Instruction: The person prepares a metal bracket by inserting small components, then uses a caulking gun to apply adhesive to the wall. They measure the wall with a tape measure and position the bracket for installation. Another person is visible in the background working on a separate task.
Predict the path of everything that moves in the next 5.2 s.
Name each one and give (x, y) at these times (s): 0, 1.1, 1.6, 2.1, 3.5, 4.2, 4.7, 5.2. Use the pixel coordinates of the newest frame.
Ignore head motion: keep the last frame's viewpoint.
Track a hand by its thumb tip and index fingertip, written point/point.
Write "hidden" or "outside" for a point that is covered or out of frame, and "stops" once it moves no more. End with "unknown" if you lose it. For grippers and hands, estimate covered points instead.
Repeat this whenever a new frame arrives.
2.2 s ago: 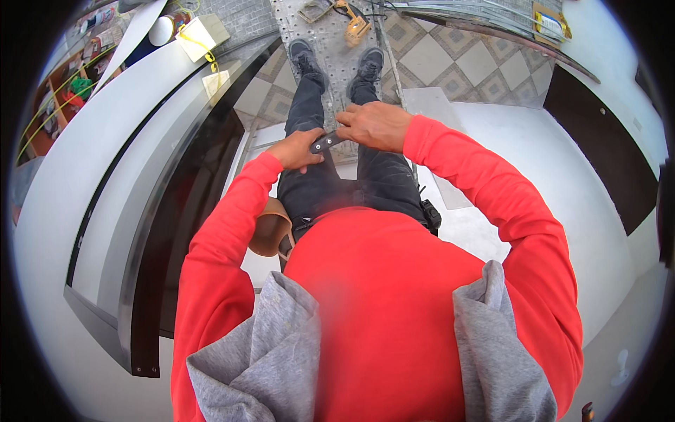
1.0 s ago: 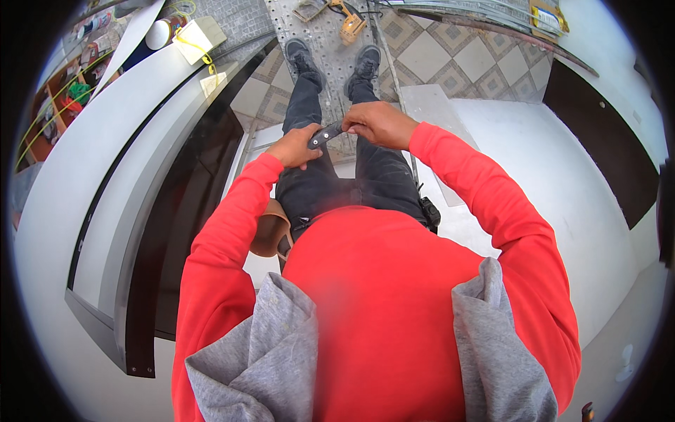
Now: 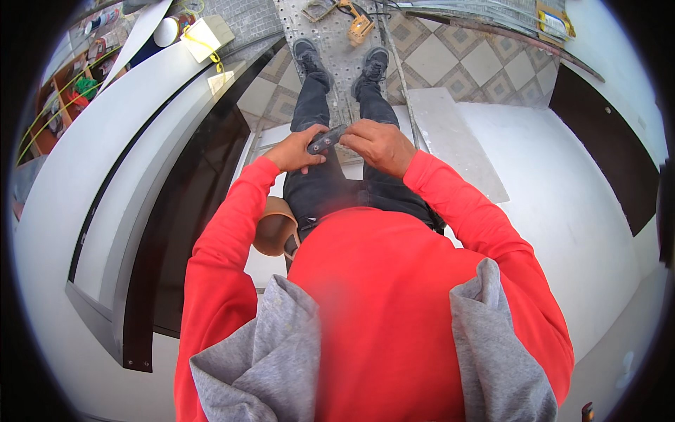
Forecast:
hand rivet gun with yellow handles: (317, 146) (327, 118) (332, 119) (337, 113) (349, 117) (347, 113) (339, 123) (330, 121)
left hand: (325, 159)/(327, 135) (337, 129)/(322, 110) (334, 132)/(323, 108) (340, 123)/(329, 98) (342, 127)/(337, 120) (342, 127)/(334, 104) (332, 139)/(328, 121) (327, 138)/(321, 113)
right hand: (351, 143)/(347, 139) (356, 100)/(358, 92) (356, 111)/(365, 118) (360, 93)/(370, 101) (382, 106)/(390, 113) (372, 107)/(382, 112) (391, 88)/(398, 98) (378, 103)/(375, 107)

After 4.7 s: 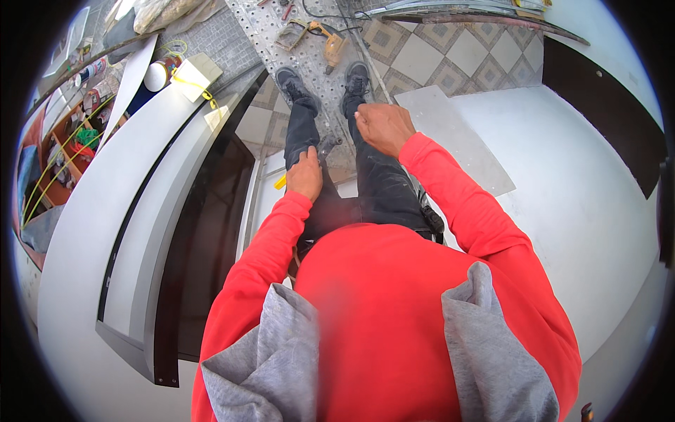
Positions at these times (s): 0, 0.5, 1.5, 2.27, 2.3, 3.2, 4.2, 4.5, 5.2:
hand rivet gun with yellow handles: (322, 151) (313, 151) (309, 157) (310, 162) (309, 162) (304, 155) (308, 152) stops
thin metal pin: hidden hidden (339, 142) (328, 148) (331, 148) (325, 136) (324, 139) (328, 138) (335, 134)
left hand: (318, 167)/(311, 151) (312, 168)/(303, 146) (311, 171)/(302, 147) (312, 174)/(303, 150) (312, 175)/(303, 152) (309, 168)/(300, 145) stops
right hand: (356, 113)/(367, 120) (350, 128)/(349, 132) (343, 145)/(335, 141) (335, 149)/(330, 145) (334, 150)/(329, 146) (338, 141)/(331, 136) (332, 140)/(332, 136) (331, 142)/(331, 138) (338, 135)/(340, 133)

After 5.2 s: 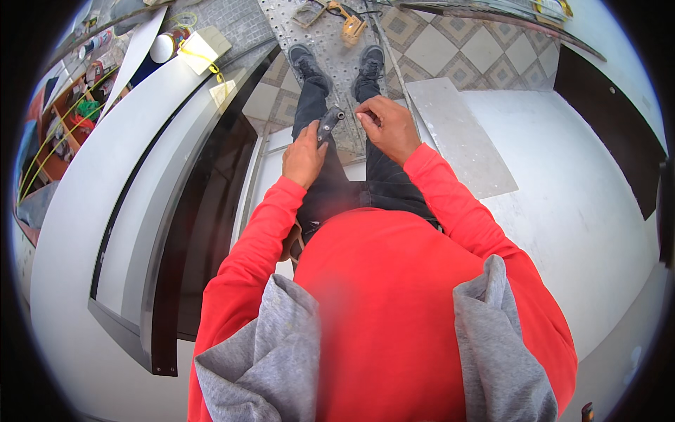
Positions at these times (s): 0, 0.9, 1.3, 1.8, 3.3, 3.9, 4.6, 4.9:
hand rivet gun with yellow handles: (325, 129) (325, 127) (314, 111) (359, 90) (381, 121) (361, 132) (353, 149) (348, 152)
left hand: (325, 145)/(316, 122) (325, 144)/(314, 122) (323, 122)/(309, 100) (367, 110)/(350, 79) (377, 146)/(363, 107) (363, 151)/(353, 123) (359, 161)/(350, 137) (356, 165)/(347, 140)
right hand: (360, 116)/(362, 113) (351, 117)/(351, 116) (373, 91)/(365, 93) (349, 98)/(336, 90) (361, 91)/(358, 100) (348, 103)/(344, 115) (351, 114)/(346, 126) (349, 118)/(348, 128)

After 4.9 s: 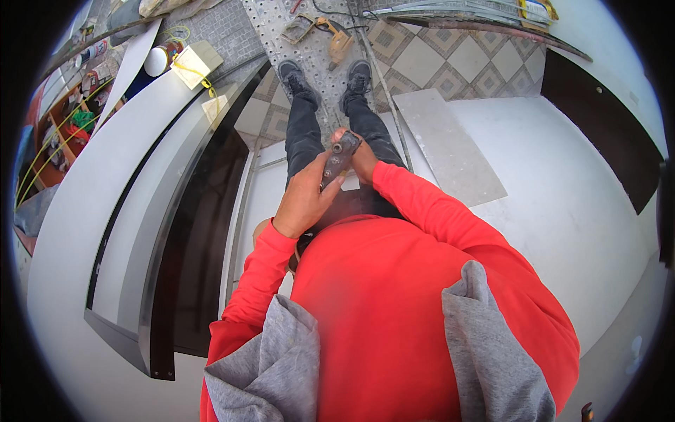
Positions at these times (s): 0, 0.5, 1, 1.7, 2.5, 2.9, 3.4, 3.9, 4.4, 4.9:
hand rivet gun with yellow handles: (333, 167) (333, 168) (345, 165) (349, 163) (353, 159) (353, 161) (344, 163) (322, 168) (321, 165) (315, 161)
left hand: (340, 179)/(331, 156) (341, 179)/(331, 154) (344, 182)/(337, 152) (347, 182)/(337, 156) (348, 179)/(340, 145) (352, 180)/(340, 156) (343, 180)/(336, 150) (319, 184)/(312, 157) (318, 181)/(309, 157) (313, 179)/(303, 164)
right hand: (334, 134)/(333, 143) (335, 135)/(334, 146) (329, 139)/(326, 148) (326, 135)/(322, 147) (319, 140)/(315, 151) (330, 133)/(326, 146) (341, 125)/(339, 130) (360, 153)/(359, 150) (359, 153)/(358, 147) (367, 166)/(368, 164)

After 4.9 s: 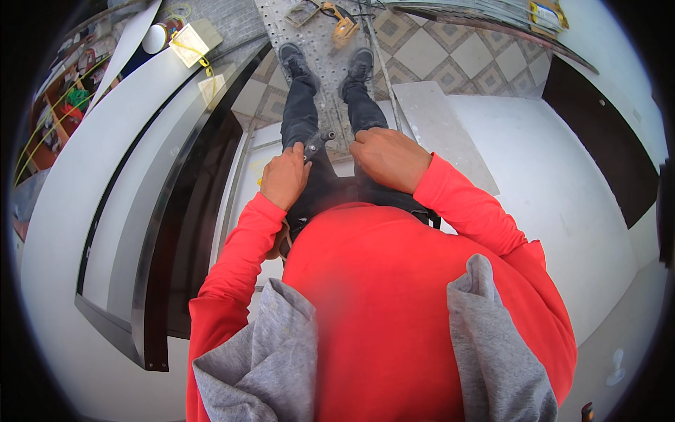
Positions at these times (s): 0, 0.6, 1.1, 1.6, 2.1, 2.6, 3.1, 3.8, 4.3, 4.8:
hand rivet gun with yellow handles: (311, 149) (304, 153) (306, 152) (306, 155) (304, 154) (311, 159) (301, 155) stops
left hand: (309, 166)/(298, 150) (301, 166)/(293, 150) (302, 167)/(294, 149) (302, 169)/(294, 155) (302, 168)/(293, 154) (304, 172)/(294, 157) (297, 170)/(289, 154) stops
right hand: (364, 157)/(365, 156) (340, 142)/(340, 136) (338, 144)/(337, 138) (345, 134)/(346, 130) (335, 143)/(337, 137) (344, 158)/(342, 154) (332, 145)/(333, 138) (329, 148)/(330, 144) (326, 145)/(330, 141) (322, 148)/(324, 143)

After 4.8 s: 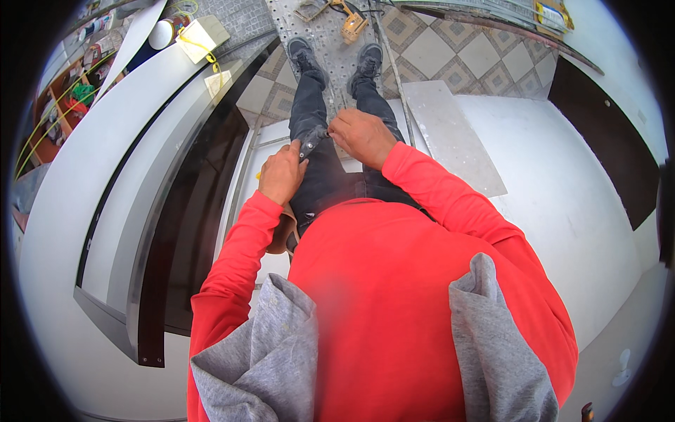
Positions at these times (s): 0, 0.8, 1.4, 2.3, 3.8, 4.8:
hand rivet gun with yellow handles: (306, 147) (288, 146) (278, 151) (379, 114) (410, 144) (396, 148)
small metal rivet gun nozzle: hidden hidden hidden hidden (288, 277) (213, 229)
left hand: (305, 161)/(296, 146) (291, 159)/(282, 139) (285, 162)/(271, 141) (275, 205)/(269, 176) (287, 284)/(264, 273) (226, 239)/(183, 243)
right hand: (334, 136)/(336, 130) (386, 126)/(386, 124) (357, 55)/(352, 36) (386, 150)/(344, 93) (405, 166)/(387, 131) (388, 182)/(355, 131)

